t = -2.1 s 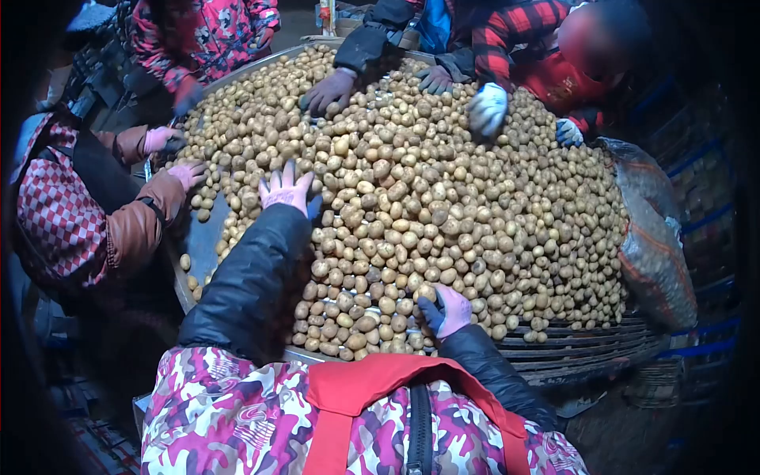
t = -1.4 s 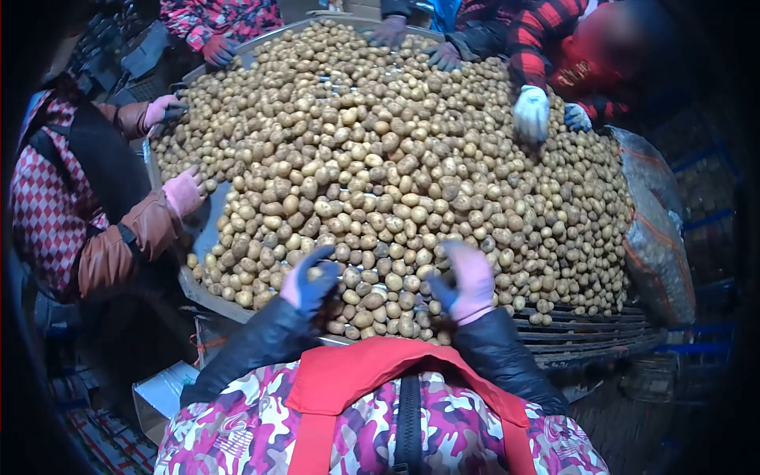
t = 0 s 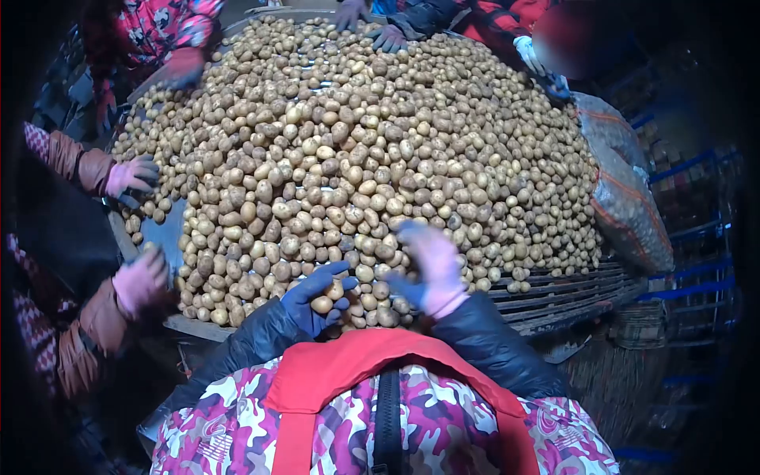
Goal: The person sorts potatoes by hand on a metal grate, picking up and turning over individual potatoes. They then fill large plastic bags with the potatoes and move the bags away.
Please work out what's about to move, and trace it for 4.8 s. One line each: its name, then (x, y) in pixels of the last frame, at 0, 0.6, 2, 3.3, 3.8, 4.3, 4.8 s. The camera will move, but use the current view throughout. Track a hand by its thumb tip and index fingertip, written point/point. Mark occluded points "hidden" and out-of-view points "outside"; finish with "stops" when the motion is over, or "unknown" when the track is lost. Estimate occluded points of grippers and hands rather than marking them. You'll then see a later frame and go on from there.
handful of yellow potatoes: (328, 298) (313, 298) (323, 312) (323, 313) (324, 316) (331, 315) (321, 315)
left hand: (323, 276)/(343, 266) (318, 279)/(339, 275) (331, 296)/(348, 287) (331, 295)/(350, 288) (332, 298)/(351, 292) (338, 298)/(354, 294) (331, 299)/(351, 290)
right hand: (386, 277)/(397, 232) (366, 160)/(367, 110) (375, 261)/(369, 225) (266, 155)/(259, 128) (261, 166)/(264, 147) (209, 148)/(200, 134) (347, 196)/(334, 188)

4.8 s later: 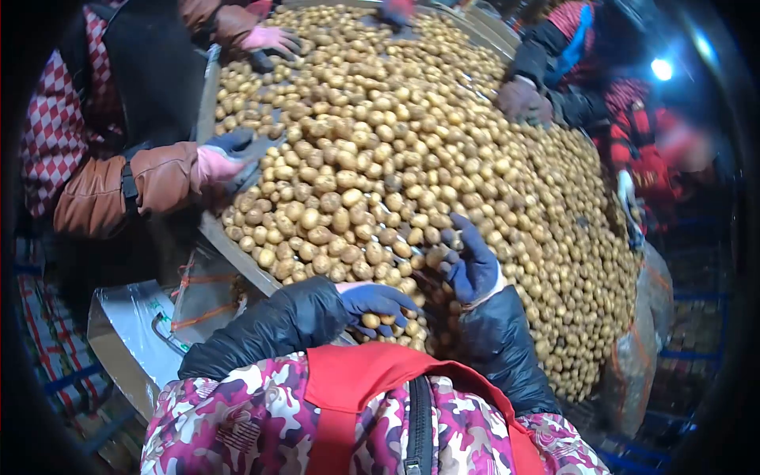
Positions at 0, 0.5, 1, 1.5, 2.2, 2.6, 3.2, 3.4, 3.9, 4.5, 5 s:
handful of yellow potatoes: (378, 319) (379, 320) (378, 320) (378, 320) (378, 319) (378, 320) (388, 344) (377, 352) (407, 337) (354, 304) (362, 298)
small brown potato: (452, 241) (475, 270) (454, 260) (452, 263) (449, 266) (461, 286) (420, 321) hidden hidden hidden hidden
left hand: (401, 312)/(414, 312) (398, 309)/(408, 308) (397, 309)/(408, 308) (398, 309)/(409, 307) (395, 311)/(408, 308) (398, 310)/(408, 306) (419, 309)/(427, 329) (421, 322)/(430, 339) (428, 314)/(421, 336) (373, 297)/(386, 285) (385, 271)/(400, 293)
right hand: (468, 234)/(455, 218) (468, 268)/(464, 260) (468, 245)/(446, 239) (387, 190)/(397, 168) (450, 265)/(445, 260) (457, 282)/(452, 274) (402, 333)/(422, 301) (394, 343)/(421, 322) (422, 318)/(412, 321) (513, 327)/(556, 316) (450, 226)/(509, 201)

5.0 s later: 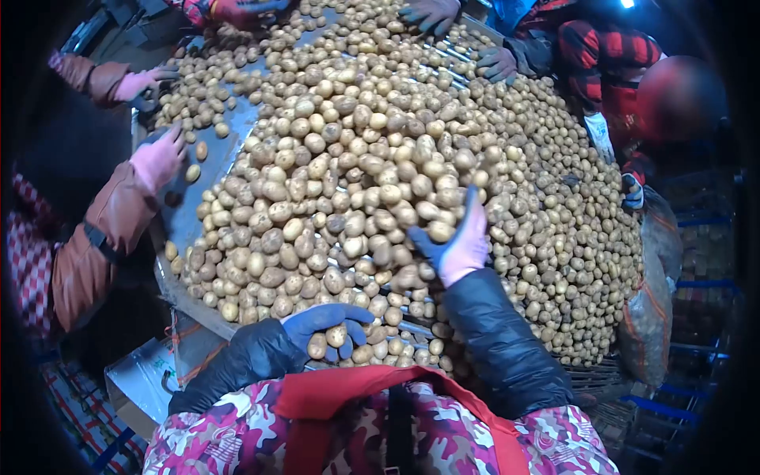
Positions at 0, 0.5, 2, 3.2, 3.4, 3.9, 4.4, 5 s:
handful of yellow potatoes: (325, 341) (329, 341) (339, 358) (327, 355) (327, 357) (341, 360) (342, 358) (337, 352)
left hand: (341, 309)/(367, 322) (349, 314)/(371, 316) (361, 339)/(376, 345) (351, 343)/(366, 353) (352, 342)/(368, 353) (355, 339)/(371, 345) stops
right hand: (410, 235)/(476, 188) (327, 129)/(377, 86) (481, 372)/(511, 335) (299, 153)/(311, 106) (352, 148)/(370, 108) (528, 333)/(553, 321) (573, 322)/(573, 329) (538, 241)/(550, 243)

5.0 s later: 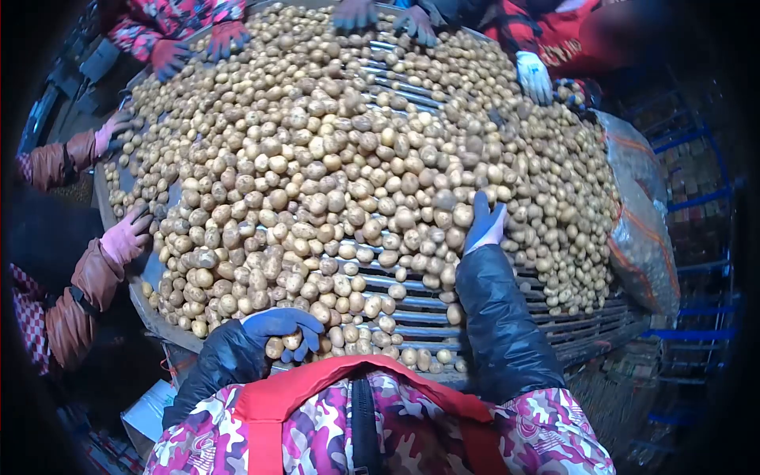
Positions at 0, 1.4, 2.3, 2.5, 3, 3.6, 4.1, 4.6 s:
dark blemished potato: hidden hidden hidden hidden (363, 196) (365, 240) (356, 254) (380, 252)
right hand: (478, 194)/(497, 193) (363, 321)/(353, 297) (423, 226)/(452, 198) (371, 221)/(383, 191) (360, 196)/(354, 178) (374, 246)/(365, 222) (364, 259)/(350, 235) (383, 242)/(374, 235)

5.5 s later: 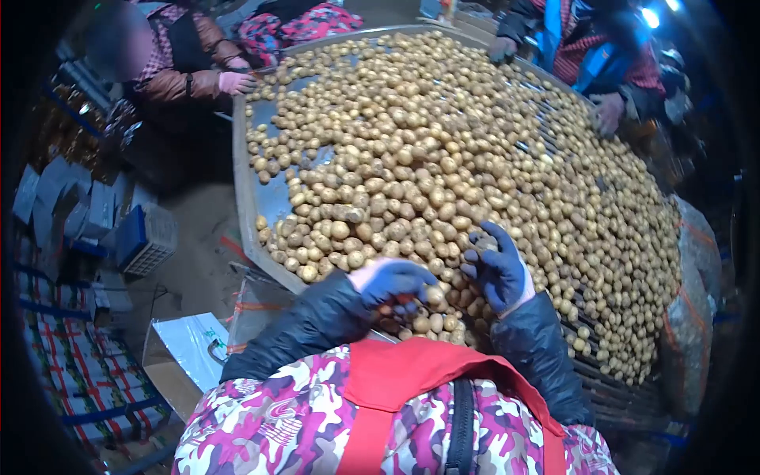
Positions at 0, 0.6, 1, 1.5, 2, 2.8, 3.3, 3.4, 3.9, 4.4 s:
handful of yellow potatoes: (393, 304) hidden hidden hidden (427, 278) (444, 270) (406, 284) (414, 286) (249, 298) hidden
dark blemished potato: (486, 246) (494, 261) (502, 264) (510, 259) hidden hidden hidden hidden hidden hidden
left hand: (418, 282)/(428, 283) (327, 198)/(329, 191) (332, 187)/(326, 172) (331, 187)/(317, 184) (432, 287)/(430, 266) (452, 279)/(451, 255) (403, 242)/(432, 254) (397, 243)/(434, 251) (244, 281)/(256, 270) (299, 274)/(286, 247)
right hand: (486, 251)/(484, 224) (501, 259)/(490, 252) (507, 243)/(494, 236) (496, 262)/(501, 244) (448, 280)/(460, 281) (496, 274)/(496, 269) (520, 286)/(519, 283) (537, 291)/(533, 294) (516, 311)/(514, 314) (558, 345)/(555, 348)

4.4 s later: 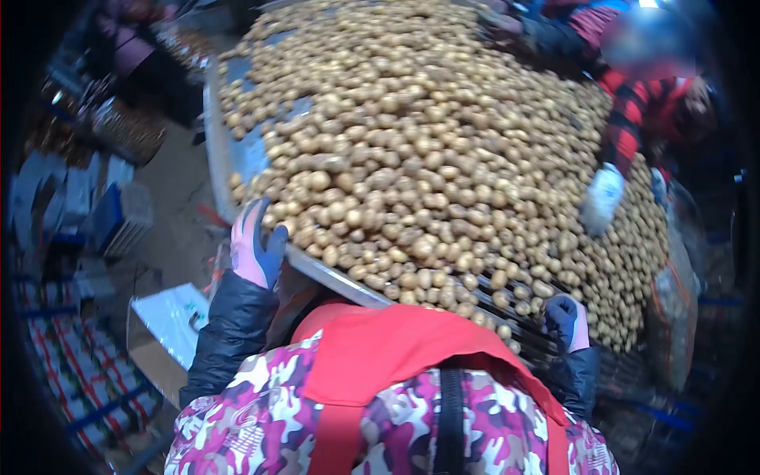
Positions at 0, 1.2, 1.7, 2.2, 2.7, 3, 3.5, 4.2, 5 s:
left hand: (277, 229)/(262, 201) (393, 118)/(400, 96) (335, 104)/(340, 88) (316, 194)/(326, 174) (340, 185)/(348, 165) (349, 117)/(366, 94) (363, 133)/(385, 112) (459, 214)/(472, 200) (297, 147)/(297, 136)
right hand: (551, 304)/(548, 308) (525, 325)/(546, 313) stops

